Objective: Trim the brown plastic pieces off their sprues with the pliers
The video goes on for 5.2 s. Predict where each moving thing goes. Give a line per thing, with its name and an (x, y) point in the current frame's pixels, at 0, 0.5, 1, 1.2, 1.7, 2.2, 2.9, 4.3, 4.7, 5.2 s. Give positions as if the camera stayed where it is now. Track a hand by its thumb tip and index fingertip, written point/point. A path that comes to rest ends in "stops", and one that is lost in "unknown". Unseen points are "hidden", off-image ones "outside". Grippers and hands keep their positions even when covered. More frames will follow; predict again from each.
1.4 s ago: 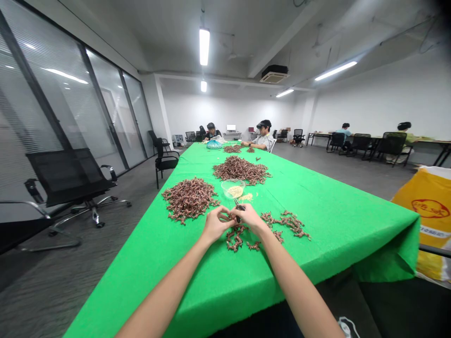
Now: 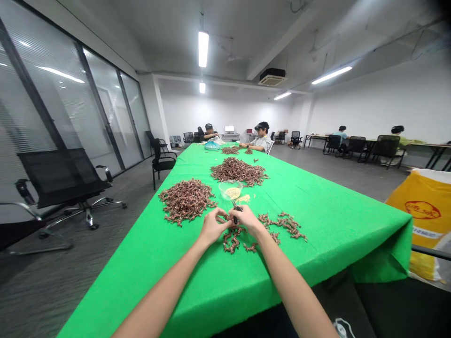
small brown plastic piece on sprue: (230, 218) (230, 218) (229, 218) (226, 215) (226, 211) (224, 207) (226, 209) stops
left hand: (234, 221)/(227, 216) (233, 222)/(227, 216) (233, 222)/(227, 215) (229, 219)/(226, 211) (228, 215)/(222, 210) (226, 211)/(224, 205) (227, 211)/(225, 209) stops

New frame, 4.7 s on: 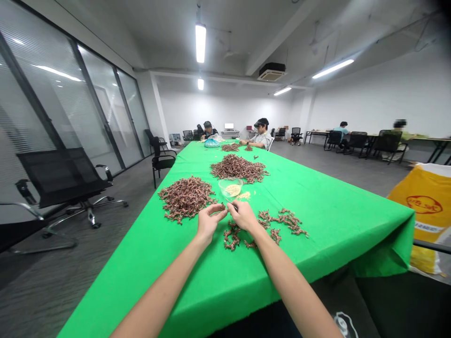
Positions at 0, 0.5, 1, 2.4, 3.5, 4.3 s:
left hand: (229, 211)/(224, 208) (229, 209)/(224, 209) (226, 207)/(222, 208) (229, 211)/(225, 210) (231, 213)/(230, 214) (231, 212)/(231, 214)

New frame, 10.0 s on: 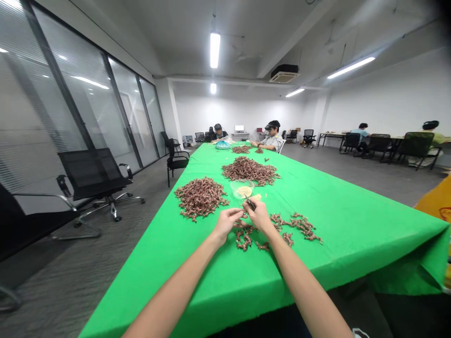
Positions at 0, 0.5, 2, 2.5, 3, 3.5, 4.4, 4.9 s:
black-handled pliers: (251, 204) (249, 205) (254, 209) (254, 210) (255, 211) (255, 212) (254, 216) (252, 219)
right hand: (244, 204)/(245, 209) (243, 206)/(243, 210) (249, 210)/(254, 209) (248, 210)/(254, 209) (249, 211)/(253, 210) (248, 212)/(250, 213) (247, 214)/(249, 220) (247, 215)/(251, 230)

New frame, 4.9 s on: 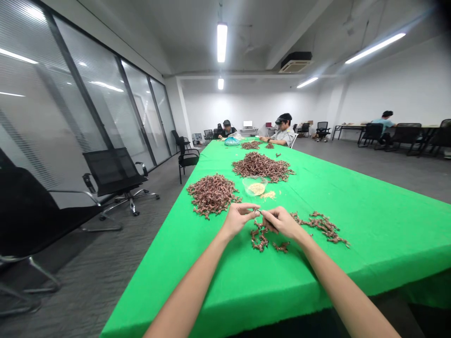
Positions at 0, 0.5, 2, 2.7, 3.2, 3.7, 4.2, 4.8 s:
right hand: (263, 213)/(268, 229) (263, 212)/(263, 224) (265, 210)/(269, 213) (264, 212)/(268, 212) (264, 213)/(269, 213) (263, 214)/(270, 224) (262, 214)/(270, 228) (262, 212)/(264, 215)

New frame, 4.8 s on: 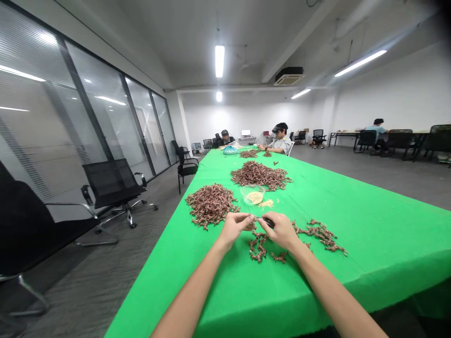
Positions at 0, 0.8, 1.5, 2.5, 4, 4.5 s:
right hand: (260, 221)/(262, 223) (259, 222)/(264, 220) (260, 221)/(264, 219) (258, 224)/(267, 237) (259, 222)/(265, 235) (259, 222)/(267, 238)

